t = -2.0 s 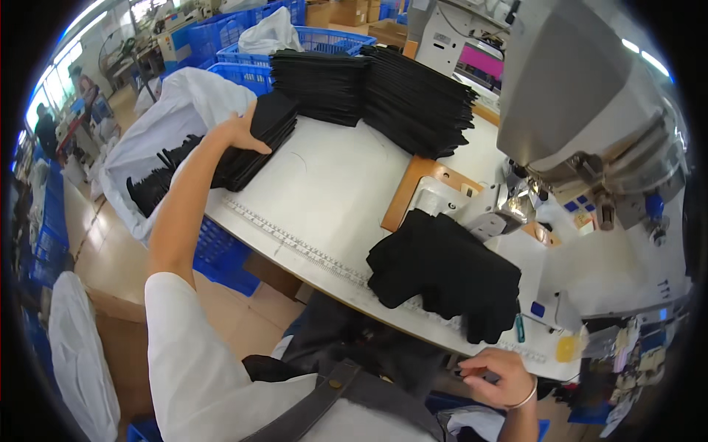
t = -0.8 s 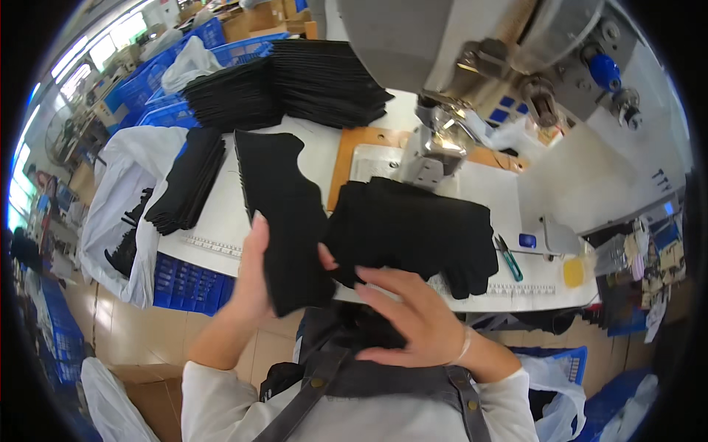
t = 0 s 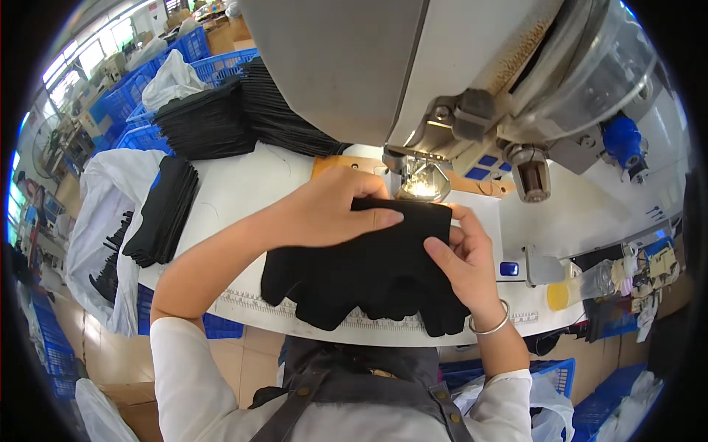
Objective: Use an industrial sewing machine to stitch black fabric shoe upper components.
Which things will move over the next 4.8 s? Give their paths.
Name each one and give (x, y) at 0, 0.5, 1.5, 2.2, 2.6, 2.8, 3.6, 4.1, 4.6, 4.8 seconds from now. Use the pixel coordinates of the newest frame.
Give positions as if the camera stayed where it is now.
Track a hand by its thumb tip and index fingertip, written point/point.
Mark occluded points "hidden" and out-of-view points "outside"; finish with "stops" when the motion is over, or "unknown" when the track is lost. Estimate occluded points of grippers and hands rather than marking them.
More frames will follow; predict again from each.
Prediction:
black fabric shoe upper piece: (360, 250) (368, 227) (375, 225) (372, 222) (381, 229) (388, 226) (407, 219) (413, 197) (421, 182) (422, 177)
left hand: (393, 228)/(371, 214) (395, 193)/(370, 208) (397, 184)/(397, 198) (375, 204)/(385, 200) (382, 199)/(387, 193) (389, 193)/(392, 198) (376, 215)/(375, 226) (381, 185)/(375, 197) (380, 173)/(383, 181) (382, 179)/(381, 189)
right hand: (431, 243)/(439, 209) (435, 213)/(429, 194) (435, 195)/(434, 192) (444, 198)/(453, 195) (460, 222)/(476, 192) (453, 252)/(466, 221) (422, 282)/(429, 238) (436, 244)/(434, 210) (460, 198)/(454, 182) (463, 171)/(455, 170)

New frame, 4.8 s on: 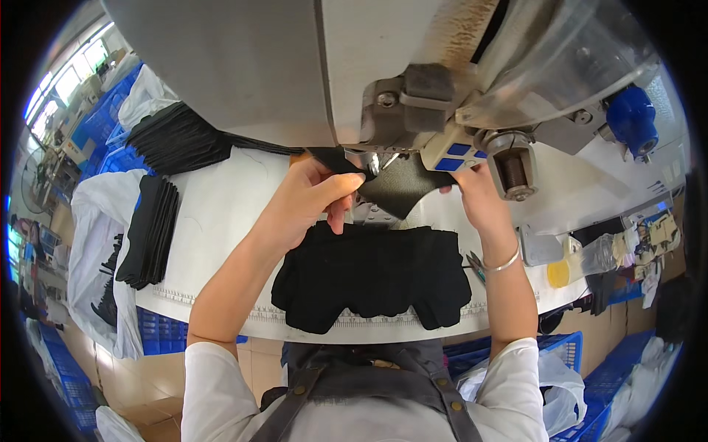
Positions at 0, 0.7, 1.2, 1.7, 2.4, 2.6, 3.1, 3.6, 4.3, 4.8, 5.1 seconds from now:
black fabric shoe upper piece: (393, 171) (320, 151) (311, 151) (230, 218) stops
black fabric shoe upper piece: (372, 271) (372, 271) (372, 271) (362, 273) (337, 241) (347, 236) (352, 227) (351, 225) (347, 232) (357, 236) (376, 235)
left hand: (354, 175)/(355, 185) (354, 151)/(359, 167) (349, 154)/(354, 169) (238, 225)/(244, 239) (368, 200)/(351, 208) (366, 193)/(359, 202) (371, 183)/(374, 195) (373, 180)/(378, 188) (357, 201)/(367, 189) (364, 186)/(373, 185) (361, 192)/(368, 190)
right hand: (444, 155)/(436, 155) (439, 131)/(433, 114) (460, 153)/(461, 141) (430, 287)/(442, 232) (411, 212)/(431, 225) (415, 202)/(421, 200) (409, 189)/(415, 198) (411, 188)/(406, 174) (429, 200)/(443, 175) (425, 256)/(430, 223) (393, 309)/(394, 258)

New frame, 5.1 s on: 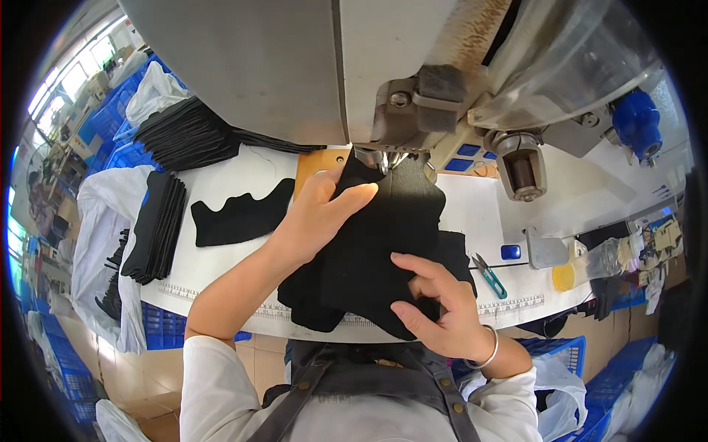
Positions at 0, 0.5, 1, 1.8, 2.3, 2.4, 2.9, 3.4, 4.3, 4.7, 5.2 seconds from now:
black fabric shoe upper piece: (385, 234) (387, 223) (389, 198) (402, 177) (345, 155) (340, 153) (298, 148) (260, 135) (237, 215) stops
black fabric shoe upper piece: hidden hidden (380, 270) (380, 270) (380, 270) (380, 270) (380, 270) (380, 270) (358, 245) (360, 231) (361, 224)
left hand: (371, 192)/(378, 189) (365, 202)/(367, 210) (365, 172)/(364, 185) (363, 169)/(365, 178) (362, 160)/(365, 175) (361, 158)/(366, 172) (360, 149)/(368, 166) (292, 143)/(300, 163) (387, 216)/(372, 209) (382, 182)/(358, 201) (380, 179)/(381, 192)
right hand: (399, 308)/(402, 258) (419, 281)/(417, 237) (427, 241)/(423, 204) (450, 166)/(444, 155) (449, 136)/(443, 138) (450, 132)/(442, 128) (430, 125)/(424, 116) (477, 190)/(475, 175) (426, 219)/(438, 198) (426, 199)/(429, 188) (423, 190)/(434, 198)

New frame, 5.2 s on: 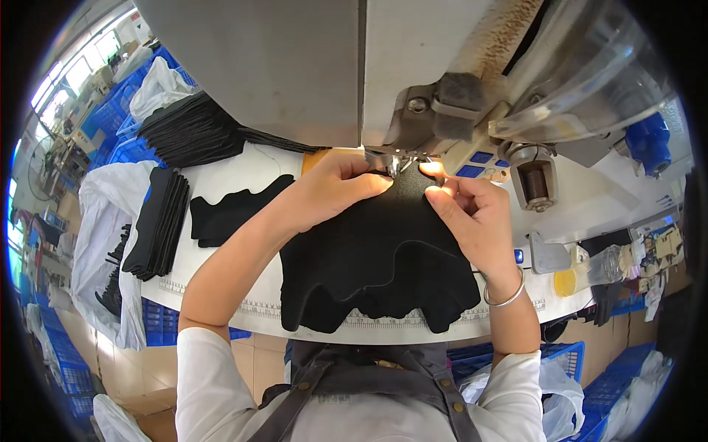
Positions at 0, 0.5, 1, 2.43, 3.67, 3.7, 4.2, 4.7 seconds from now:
black fabric shoe upper piece: (367, 227) (352, 228) (385, 239) (397, 197) (348, 151) (348, 150) (306, 147) (303, 147)
left hand: (387, 182)/(388, 195) (359, 212)/(363, 207) (377, 203)/(379, 206) (375, 171)/(371, 186) (372, 155)/(373, 182) (373, 154)/(373, 181) (377, 152)/(377, 176) (373, 151)/(375, 172)
right hand: (431, 193)/(441, 202) (436, 191)/(440, 195) (461, 213)/(471, 182) (432, 241)/(429, 198) (457, 138)/(453, 116) (458, 138)/(454, 115) (460, 150)/(455, 146) (461, 141)/(455, 140)

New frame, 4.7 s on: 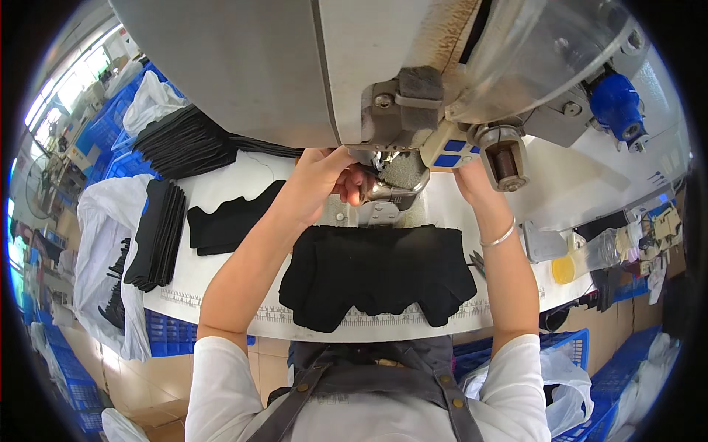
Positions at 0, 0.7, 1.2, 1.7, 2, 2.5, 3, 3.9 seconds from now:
black fabric shoe upper piece: (292, 151) (294, 152) (315, 154) (315, 153) (322, 153) (312, 153) stops
left hand: (359, 151)/(363, 172) (364, 145)/(364, 164) (361, 150)/(360, 175) (360, 156)/(360, 179) (357, 167)/(360, 187) (365, 171)/(355, 196) stops
right hand: (446, 135)/(441, 135) (481, 194)/(474, 174) (426, 141)/(422, 139) (468, 180)/(459, 175) (668, 244)/(670, 231) (681, 162)/(676, 152) unknown

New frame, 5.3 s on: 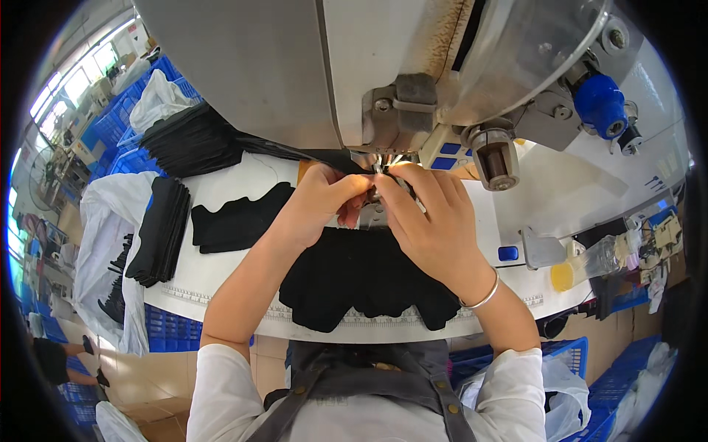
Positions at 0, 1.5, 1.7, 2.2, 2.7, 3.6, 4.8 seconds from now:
black fabric shoe upper piece: (323, 157) (312, 153) (311, 151) (306, 151) (290, 147) (256, 258) (268, 264)
left hand: (369, 177)/(355, 204) (366, 162)/(352, 190) (365, 162)/(352, 188) (369, 159)/(360, 181) (338, 139)/(349, 147) (296, 277)/(315, 286) (312, 292)/(326, 291)
right hand: (398, 204)/(390, 183) (408, 202)/(401, 182) (408, 201)/(402, 182) (404, 201)/(403, 179) (413, 204)/(407, 183) (335, 293)/(325, 292) (337, 307)/(326, 302)

